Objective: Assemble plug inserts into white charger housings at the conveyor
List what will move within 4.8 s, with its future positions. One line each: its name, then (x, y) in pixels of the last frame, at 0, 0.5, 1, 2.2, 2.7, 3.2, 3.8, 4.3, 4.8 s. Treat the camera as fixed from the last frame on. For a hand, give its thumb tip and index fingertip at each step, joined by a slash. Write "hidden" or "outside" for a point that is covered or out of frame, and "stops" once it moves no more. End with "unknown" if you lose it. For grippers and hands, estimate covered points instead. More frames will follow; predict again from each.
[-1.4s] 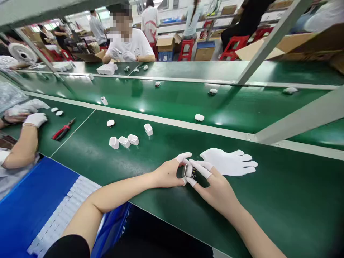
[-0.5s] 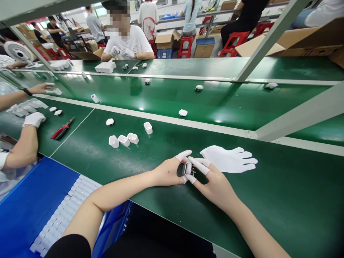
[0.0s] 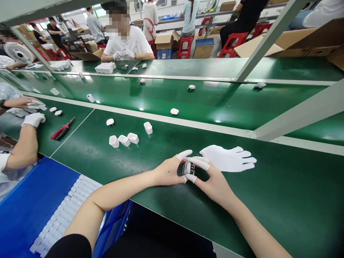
right hand: (189, 174)/(186, 159) (191, 172)/(187, 158) (197, 172)/(198, 158) (190, 175)/(188, 158) (192, 174)/(188, 159) (194, 173)/(193, 160) (193, 174)/(190, 160) stops

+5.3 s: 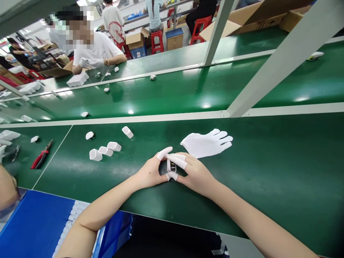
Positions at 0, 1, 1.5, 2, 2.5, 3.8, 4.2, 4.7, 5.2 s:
white charger housing: (169, 166) (161, 159) (156, 156) (156, 156) (156, 156) (156, 156) (164, 159) stops
white plug insert with circuit board: (173, 166) (170, 174) (164, 179) (163, 181) (165, 173) (165, 175) (174, 154) (167, 159) (166, 160)
left hand: (170, 176)/(171, 148) (172, 186)/(170, 159) (169, 186)/(176, 178) (162, 175)/(179, 172) (171, 177)/(176, 157) (152, 162)/(170, 160) (166, 168)/(164, 144) (166, 170)/(165, 142) (166, 171)/(165, 142)
right hand: (172, 170)/(165, 157) (175, 168)/(162, 163) (164, 181)/(157, 171) (164, 178)/(156, 171) (168, 165)/(159, 167) (168, 171)/(159, 169) (174, 159)/(177, 143) (169, 164)/(168, 150) (169, 165)/(163, 153)

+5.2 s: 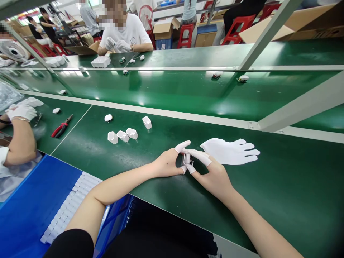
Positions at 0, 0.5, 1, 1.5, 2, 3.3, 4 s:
white plug insert with circuit board: (188, 158) (188, 159) (188, 161) (193, 164) stops
left hand: (184, 169)/(189, 141) (184, 169)/(190, 141) (185, 169)/(191, 142) (185, 169)/(197, 146) (184, 170)/(197, 147) (185, 169)/(194, 144) (185, 168)/(194, 143)
right hand: (191, 164)/(187, 151) (191, 164)/(188, 152) (191, 165)/(187, 154) (197, 170)/(193, 160) (194, 169)/(189, 161) (196, 169)/(197, 153) (196, 171)/(199, 154)

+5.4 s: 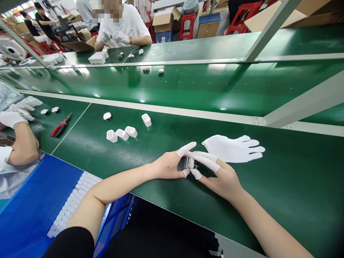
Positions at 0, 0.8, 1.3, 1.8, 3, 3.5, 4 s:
white plug insert with circuit board: (191, 163) (191, 162) (190, 163) (195, 166) (195, 155) stops
left hand: (187, 171)/(194, 142) (186, 171)/(194, 141) (187, 171)/(195, 147) (188, 172)/(197, 155) (190, 159)/(189, 148) stops
right hand: (195, 167)/(192, 155) (194, 167)/(190, 154) (195, 166)/(188, 159) (198, 165)/(190, 151) (199, 157)/(193, 153) (196, 160)/(196, 154) (199, 156)/(191, 151)

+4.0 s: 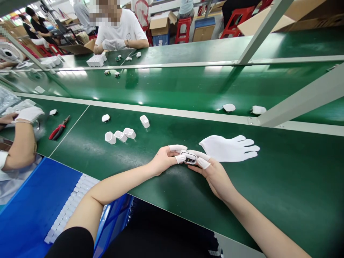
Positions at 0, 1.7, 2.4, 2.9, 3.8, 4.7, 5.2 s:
white charger housing: (189, 159) hidden (188, 176) (175, 174) (149, 134) (168, 170) (168, 167)
white plug insert with circuit board: (190, 156) hidden hidden hidden (168, 126) (178, 143) (185, 155)
left hand: (188, 158)/(187, 149) (186, 191)/(185, 168) (193, 171)/(187, 161) (188, 167)/(183, 157) (157, 129)/(163, 131) (183, 160)/(184, 151) (182, 152)/(186, 154)
right hand: (196, 156)/(188, 151) (197, 187)/(198, 176) (187, 169)/(191, 165) (185, 161)/(186, 159) (176, 127)/(175, 122) (184, 159)/(176, 147) (184, 159)/(179, 146)

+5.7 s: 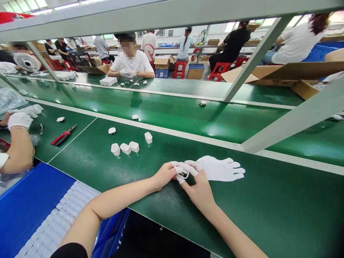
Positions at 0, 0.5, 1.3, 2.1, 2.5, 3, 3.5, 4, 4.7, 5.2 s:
white charger housing: (182, 173) (197, 129) (191, 126) stops
white plug insert with circuit board: (182, 171) (179, 169) (191, 173) (189, 190) (185, 194) (195, 202) (195, 210) (196, 212) (194, 210) (192, 217)
white charger housing: (148, 138) (149, 136) (175, 164) (181, 167) stops
left hand: (184, 169)/(186, 171) (156, 146)/(155, 135) (175, 173)/(182, 157) (196, 198)/(197, 183) (199, 206)/(198, 188) (199, 221)/(201, 198) (199, 233)/(203, 205) (200, 235)/(205, 207) (196, 233)/(196, 202) (197, 229)/(188, 212)
right hand: (179, 175)/(179, 165) (197, 130)/(199, 128) (190, 179)/(188, 168) (190, 192)/(184, 177) (185, 198)/(179, 183) (202, 206)/(182, 191) unknown

